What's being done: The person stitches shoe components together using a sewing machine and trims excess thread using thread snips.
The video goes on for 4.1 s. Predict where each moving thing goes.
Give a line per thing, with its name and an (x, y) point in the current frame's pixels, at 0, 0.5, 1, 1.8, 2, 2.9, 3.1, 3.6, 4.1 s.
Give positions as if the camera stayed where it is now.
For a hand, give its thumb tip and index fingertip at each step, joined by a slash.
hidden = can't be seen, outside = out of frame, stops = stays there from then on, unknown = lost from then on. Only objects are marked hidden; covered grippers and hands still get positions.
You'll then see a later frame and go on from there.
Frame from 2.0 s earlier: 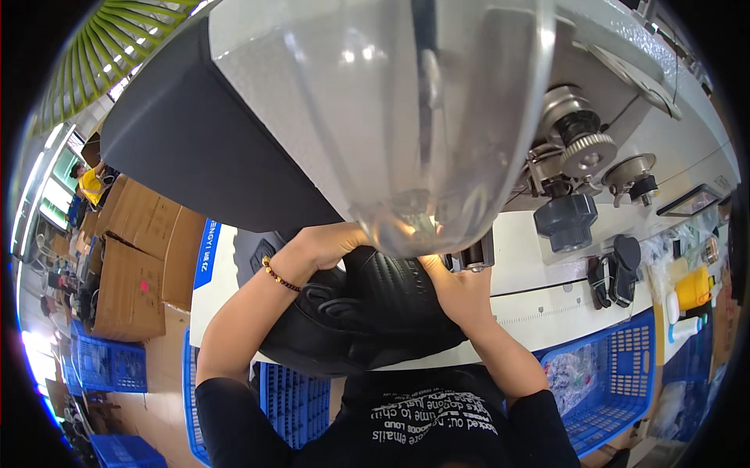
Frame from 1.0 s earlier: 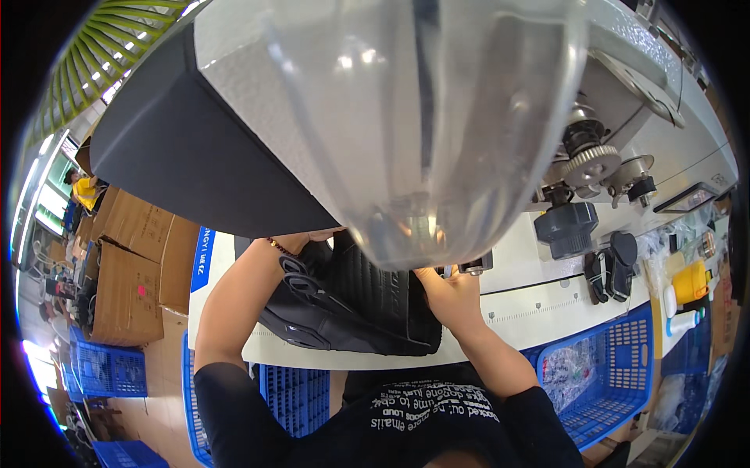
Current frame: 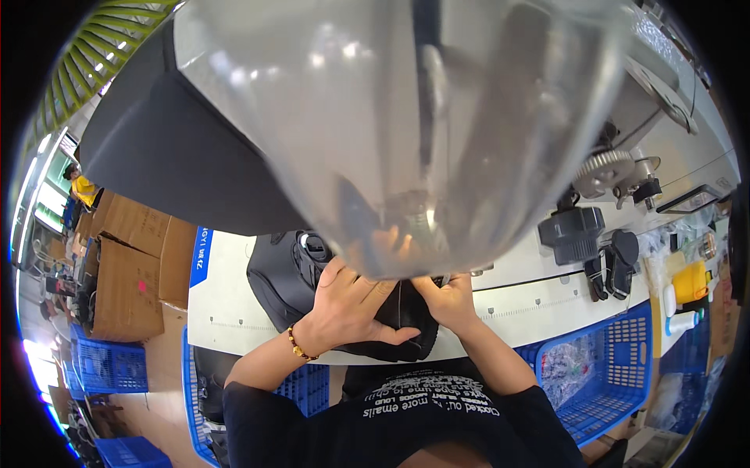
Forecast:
blue-handled thread snips: (444, 269) (447, 275) (450, 270) (447, 269) (445, 281) (443, 295) (446, 294) (443, 285) (444, 272)
left hand: (418, 331)/(395, 263) (422, 324)/(405, 260) (419, 316)/(411, 259) (403, 335)/(404, 258) (377, 370)/(402, 282) (390, 353)/(408, 276) (394, 352)/(408, 275) (391, 350)/(409, 262) (395, 345)/(407, 251)
right hand: (412, 270)/(409, 260) (416, 268)/(411, 261) (419, 263)/(417, 249) (412, 268)/(411, 258) (402, 292)/(403, 279) (400, 308)/(401, 280) (403, 301)/(405, 285) (401, 292)/(398, 280) (404, 277)/(401, 268)

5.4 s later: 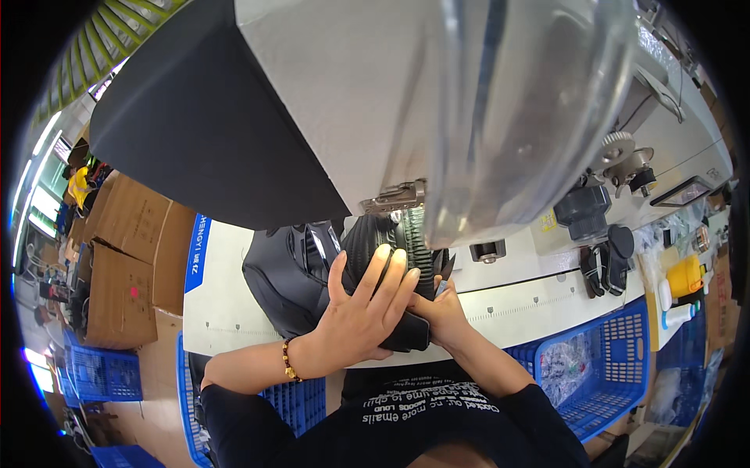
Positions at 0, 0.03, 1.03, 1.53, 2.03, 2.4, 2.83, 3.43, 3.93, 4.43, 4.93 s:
black leather boot upper: (335, 281) (336, 281) (381, 309) (394, 333) (395, 330) (393, 335) (381, 316) (352, 288) (353, 285) (355, 295) (387, 320)
blue-handled thread snips: (443, 281) (443, 281) (467, 342) (481, 324) (494, 309) (497, 308) (461, 367) (442, 331) (457, 326) (440, 364) (479, 357)
left hand: (391, 352)/(409, 276) (391, 352)/(409, 275) (381, 367)/(397, 292) unknown
right hand: (401, 293)/(403, 284) (400, 292)/(403, 283) (440, 344)/(437, 334) (455, 338)/(458, 343) (468, 315)/(474, 328) (471, 319)/(471, 335) (435, 387)/(437, 373) (412, 339)/(433, 329) (426, 348)/(424, 336) (424, 372)/(438, 362) (455, 364)/(440, 359)

